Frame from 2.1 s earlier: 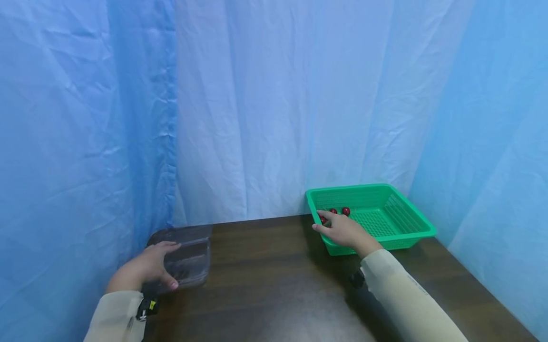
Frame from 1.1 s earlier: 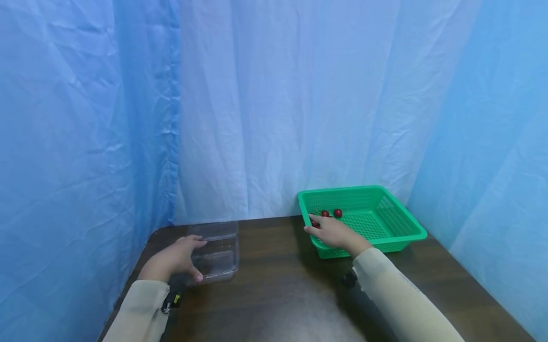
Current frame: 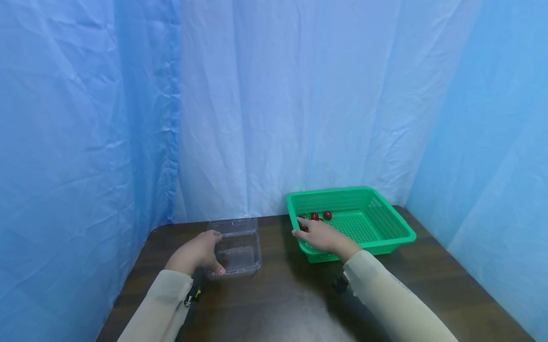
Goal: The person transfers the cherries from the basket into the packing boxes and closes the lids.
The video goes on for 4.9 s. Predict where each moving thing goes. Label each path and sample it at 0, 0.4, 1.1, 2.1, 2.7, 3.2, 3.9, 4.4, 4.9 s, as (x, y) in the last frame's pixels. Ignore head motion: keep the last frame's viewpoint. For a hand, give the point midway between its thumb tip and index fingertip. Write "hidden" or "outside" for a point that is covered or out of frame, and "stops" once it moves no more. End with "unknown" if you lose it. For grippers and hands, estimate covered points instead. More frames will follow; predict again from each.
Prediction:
red cherry: (328, 216) (328, 216) (328, 216) (328, 216) (322, 218) (321, 216) (299, 201) (252, 232) (232, 257)
right hand: (292, 225) (289, 226) (306, 214) (320, 211) (322, 221) (317, 215) (296, 206) (252, 235) (234, 261)

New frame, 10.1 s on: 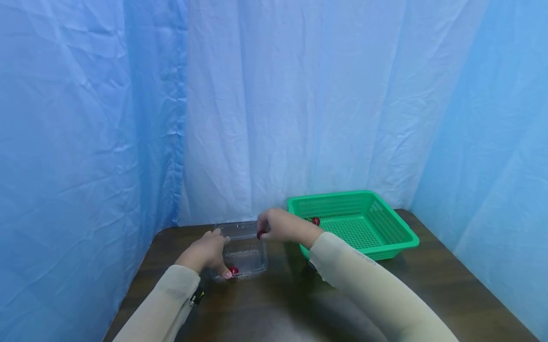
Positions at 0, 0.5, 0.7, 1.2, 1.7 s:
red cherry: (259, 235) (242, 260) (239, 265) (232, 267) (232, 271)
right hand: (258, 237) (241, 261) (239, 266) (232, 269) (245, 246)

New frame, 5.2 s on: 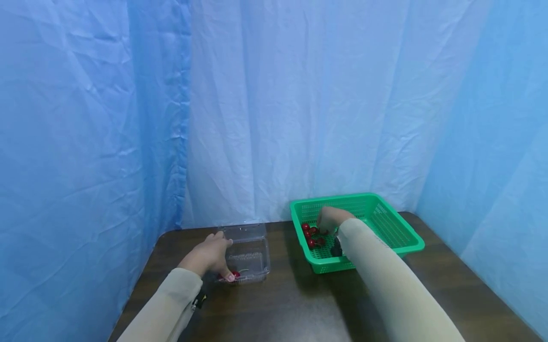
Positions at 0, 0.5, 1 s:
red cherry: (324, 232) (326, 234) (325, 219)
right hand: (317, 229) (322, 231) (323, 216)

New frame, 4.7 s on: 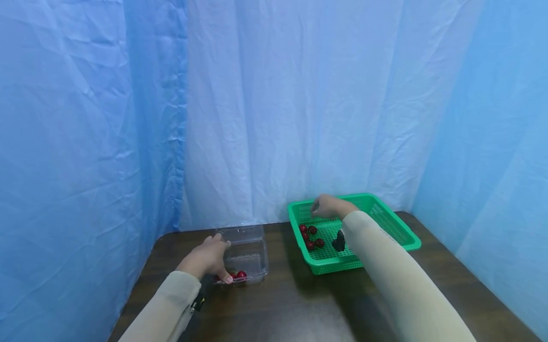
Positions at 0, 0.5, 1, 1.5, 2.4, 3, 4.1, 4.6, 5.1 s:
red cherry: (313, 230) (313, 230) (313, 230) (315, 232) (302, 206) (254, 245) hidden (255, 273) (255, 273)
right hand: (307, 215) (307, 224) (305, 230) (310, 232) (296, 209) (253, 247) (249, 273) (258, 247) (290, 217)

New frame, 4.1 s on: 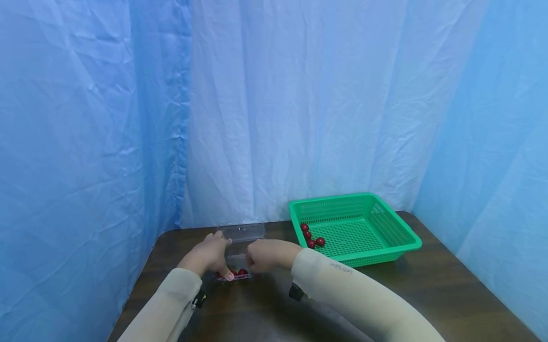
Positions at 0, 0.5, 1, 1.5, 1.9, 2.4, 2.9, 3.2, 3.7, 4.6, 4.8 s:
red cherry: (320, 242) (320, 242) (320, 242) (320, 242) (320, 242) (322, 242) (321, 233) (312, 221) (267, 233) (234, 260) (233, 263)
right hand: (250, 271) (259, 245) (292, 215) (308, 226) (313, 236) (315, 242) (318, 229) (311, 219) (264, 239) (231, 264) (231, 263)

